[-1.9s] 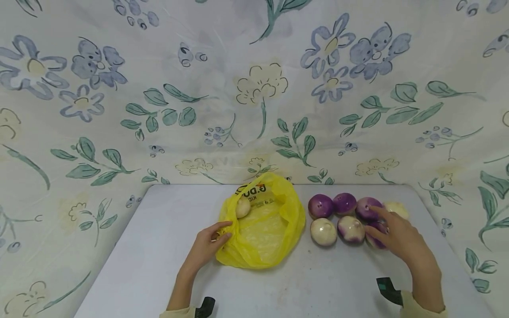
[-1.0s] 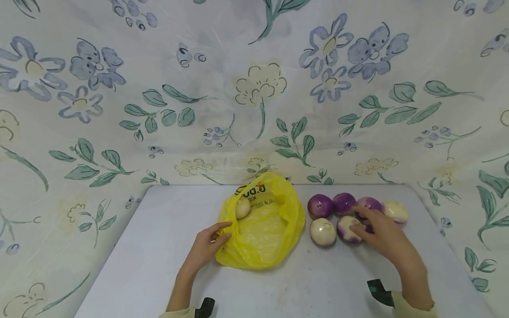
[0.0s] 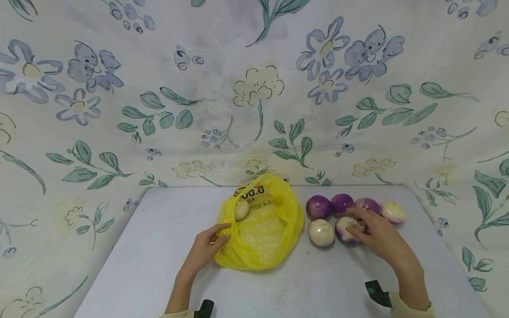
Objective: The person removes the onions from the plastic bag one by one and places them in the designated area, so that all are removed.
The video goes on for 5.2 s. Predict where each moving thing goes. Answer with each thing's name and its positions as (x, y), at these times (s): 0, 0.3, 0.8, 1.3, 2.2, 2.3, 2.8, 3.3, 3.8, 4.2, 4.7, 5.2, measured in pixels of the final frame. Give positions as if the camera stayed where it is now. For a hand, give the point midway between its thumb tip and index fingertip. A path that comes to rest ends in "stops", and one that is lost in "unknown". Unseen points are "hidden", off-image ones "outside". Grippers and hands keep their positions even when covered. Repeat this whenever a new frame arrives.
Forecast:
right hand: (332, 218) (326, 219) (305, 227) (283, 233) (258, 229) (256, 229) (246, 228) (240, 219) (236, 211) (231, 209) stops

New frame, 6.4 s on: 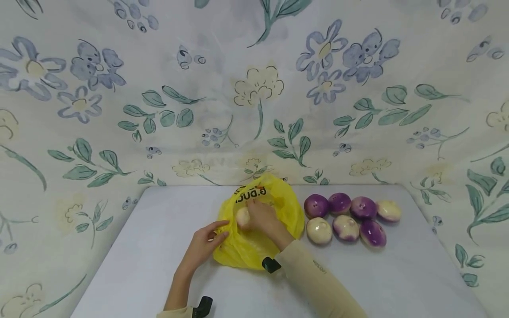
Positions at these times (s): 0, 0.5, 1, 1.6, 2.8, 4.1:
white onion with a purple tinge: (244, 218) (247, 222) (247, 221) (255, 222) (303, 222) (345, 219)
right hand: (232, 212) (234, 218) (233, 218) (240, 219) (287, 219) (329, 216)

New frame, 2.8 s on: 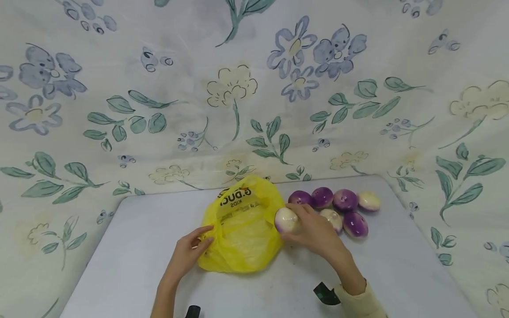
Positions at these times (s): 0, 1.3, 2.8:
white onion with a purple tinge: (286, 221) (327, 213) (376, 215)
right hand: (271, 219) (311, 212) (361, 213)

